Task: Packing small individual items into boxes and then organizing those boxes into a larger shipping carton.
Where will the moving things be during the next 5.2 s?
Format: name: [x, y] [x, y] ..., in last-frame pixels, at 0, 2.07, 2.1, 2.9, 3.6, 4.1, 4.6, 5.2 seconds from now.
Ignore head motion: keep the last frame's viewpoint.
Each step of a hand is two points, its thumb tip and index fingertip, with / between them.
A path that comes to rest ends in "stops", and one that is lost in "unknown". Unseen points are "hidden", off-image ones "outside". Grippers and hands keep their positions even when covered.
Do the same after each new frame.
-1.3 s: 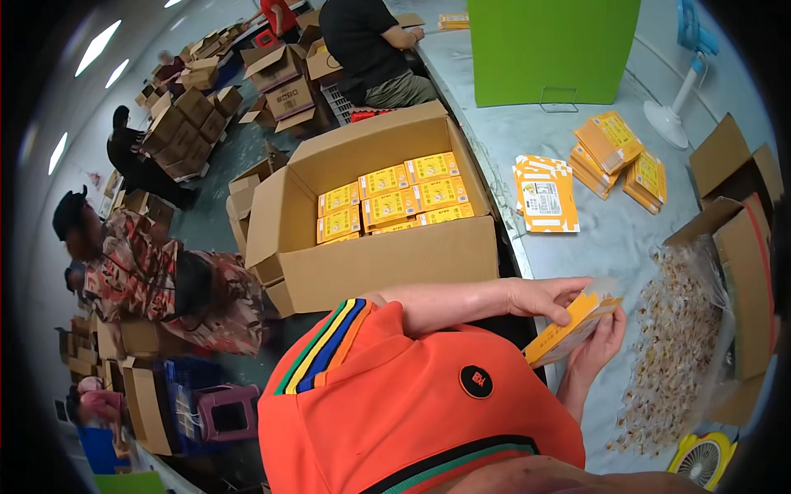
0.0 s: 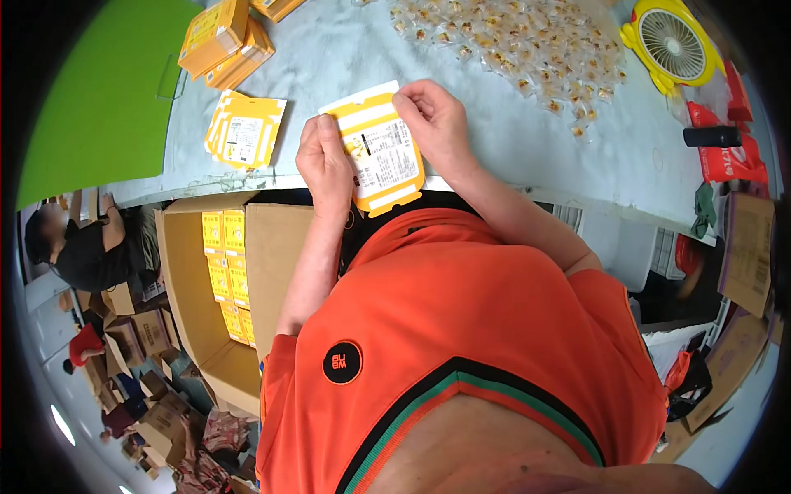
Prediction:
yellow candy box: [377, 151] [389, 118] [388, 117] [376, 119] [372, 118] [370, 117] stops
bunch of clear-wrapped candies: hidden hidden hidden [504, 137] [482, 130] [472, 133] [484, 134] [474, 133]
left hand: [329, 119]/[346, 126] [385, 153]/[392, 86] [382, 152]/[395, 85] [360, 147]/[376, 84] unknown
right hand: [396, 99]/[395, 98] [554, 113]/[565, 97] [561, 115]/[574, 99] [531, 117]/[534, 97] [514, 135]/[518, 113] [485, 153]/[480, 116] [524, 134]/[526, 114] [488, 152]/[489, 133]

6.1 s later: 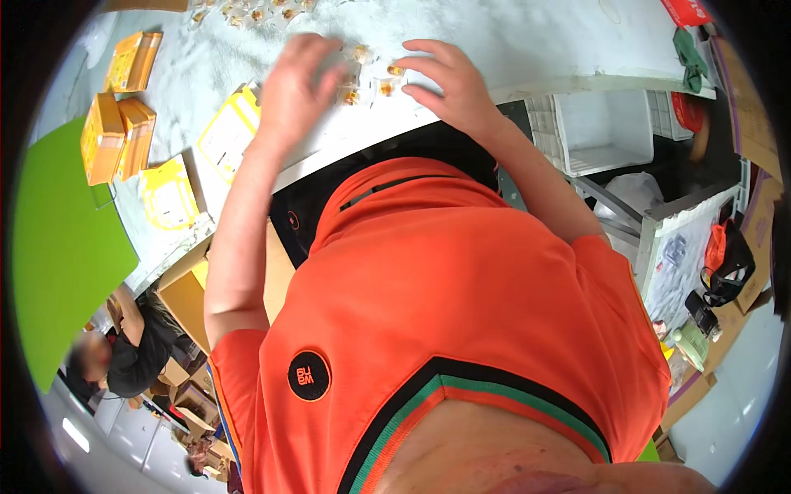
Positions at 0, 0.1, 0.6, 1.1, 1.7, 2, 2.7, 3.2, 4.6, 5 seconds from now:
yellow candy box: [230, 133] [230, 133] [230, 133] [230, 133] [230, 133] [235, 138] [240, 126] [294, 106] [221, 85] [253, 109]
bunch of clear-wrapped candies: [367, 77] [367, 78] [330, 92] [345, 86] [345, 86] [345, 86] [351, 83] [349, 80] hidden hidden
left hand: [336, 69]/[338, 42] [352, 99]/[356, 76] [315, 123]/[306, 89] [266, 142]/[250, 115] [243, 156]/[223, 131] [254, 169]/[215, 121] [248, 161]/[222, 101] [287, 149]/[273, 76] [306, 85]/[182, 96] [234, 108]/[184, 94]
right hand: [410, 88]/[403, 69] [405, 90]/[397, 71] [363, 104]/[344, 79] [435, 29]/[422, 8] [409, 40]/[397, 25] [475, 40]/[480, 11] [397, 90]/[385, 30] [374, 87]/[356, 48] [262, 105]/[237, 70] [262, 88]/[248, 43]

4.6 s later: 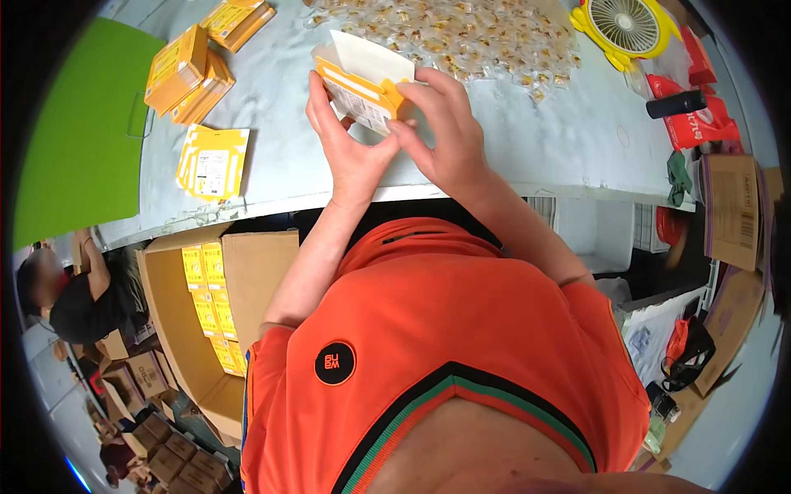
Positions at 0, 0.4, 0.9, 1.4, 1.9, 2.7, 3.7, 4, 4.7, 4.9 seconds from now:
yellow candy box: [361, 89] [372, 123] [374, 117] [357, 135] [352, 144] [327, 169] [231, 305] [235, 295] [267, 326] [271, 319]
left hand: [414, 127]/[314, 75] [359, 113]/[318, 75] [323, 117]/[311, 103] [306, 131]/[307, 134] [315, 128]/[312, 119] [319, 207]/[274, 175] [225, 305]/[215, 299] [251, 310]/[217, 300] [281, 345]/[248, 324] [285, 338]/[252, 315]
right hand: [390, 124]/[404, 88] [392, 112]/[403, 73] [395, 81]/[388, 88] [370, 93]/[368, 73] [352, 112]/[350, 99] [341, 106]/[327, 89] [342, 159]/[336, 158] [347, 156]/[342, 154] [349, 151]/[345, 153] [349, 150]/[345, 151]

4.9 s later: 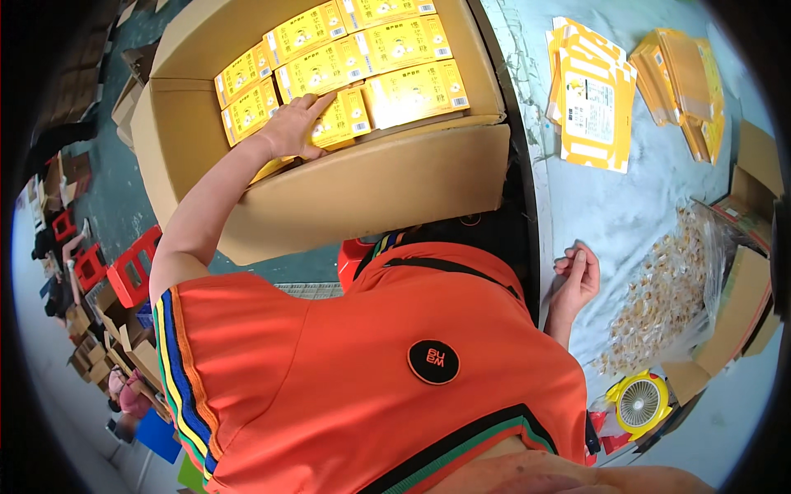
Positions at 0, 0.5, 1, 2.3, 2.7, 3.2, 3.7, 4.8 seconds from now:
yellow candy box: [593, 109] [593, 109] [591, 115] [600, 206] [621, 295] [589, 288] [598, 352] [618, 272]
left hand: [318, 153]/[332, 94] [304, 141]/[288, 127] [295, 126]/[283, 108] [581, 206]/[579, 194] [613, 307]/[621, 280] [599, 296]/[608, 279] [611, 372]/[608, 317] [602, 271]/[610, 232]
right hand: [582, 253]/[578, 243] [579, 253]/[576, 244] [563, 165]/[593, 141] [619, 244]/[651, 236] [639, 339]/[650, 351] [609, 340]/[613, 338] [610, 372]/[609, 374] [623, 362]/[630, 345]

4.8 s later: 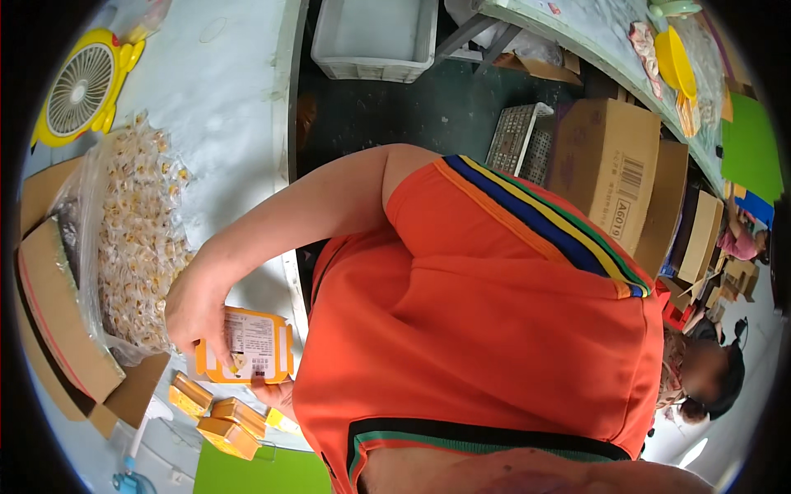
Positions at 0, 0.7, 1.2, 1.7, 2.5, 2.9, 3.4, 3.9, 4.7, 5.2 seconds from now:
yellow candy box: [245, 346] [245, 321] [235, 357] [260, 383] [246, 362] [269, 367] [265, 376] [263, 371] [254, 351] [251, 348]
left hand: [269, 363]/[256, 352] [280, 364]/[264, 353] [270, 391]/[234, 338] [305, 405]/[250, 366] [240, 378]/[231, 388] [259, 390]/[267, 381] [255, 403]/[241, 402] [251, 397]/[248, 389] [291, 362]/[270, 381] [279, 347]/[228, 347]
right hand: [231, 366]/[211, 337] [197, 310]/[170, 307] [213, 356]/[184, 340] [239, 377]/[215, 374] [209, 343]/[202, 341] [229, 359]/[229, 354] [224, 365]/[225, 360] [242, 362]/[221, 359] [228, 281]/[227, 281] [225, 268]/[198, 275]

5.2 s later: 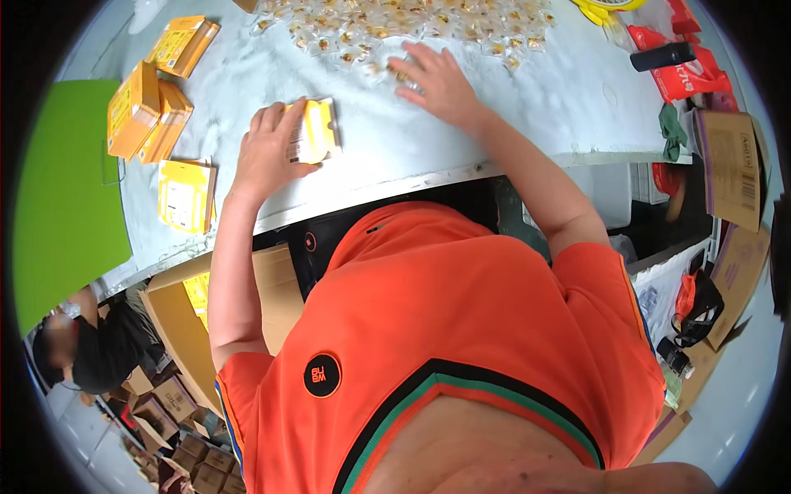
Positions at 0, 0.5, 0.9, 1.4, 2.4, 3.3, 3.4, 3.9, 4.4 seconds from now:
yellow candy box: [307, 131] [278, 145] [270, 151] [270, 151] [270, 150] [254, 152] stops
bunch of clear-wrapped candies: [405, 74] [404, 127] [401, 130] [398, 135] stops
left hand: [307, 165]/[303, 100] [280, 174]/[267, 119] [397, 166]/[402, 134] [364, 164]/[364, 130] [269, 172]/[246, 146] [337, 108]/[334, 79] [337, 108]/[336, 80] [354, 88]/[350, 57] [364, 97]/[370, 57]
right hand: [399, 94]/[393, 62] [447, 118]/[446, 103] [420, 133]/[410, 114] [436, 141]/[434, 113] [453, 131]/[445, 120] [472, 66]/[462, 50] [461, 77]/[450, 62] [379, 57]/[360, 43] [439, 81]/[429, 64]

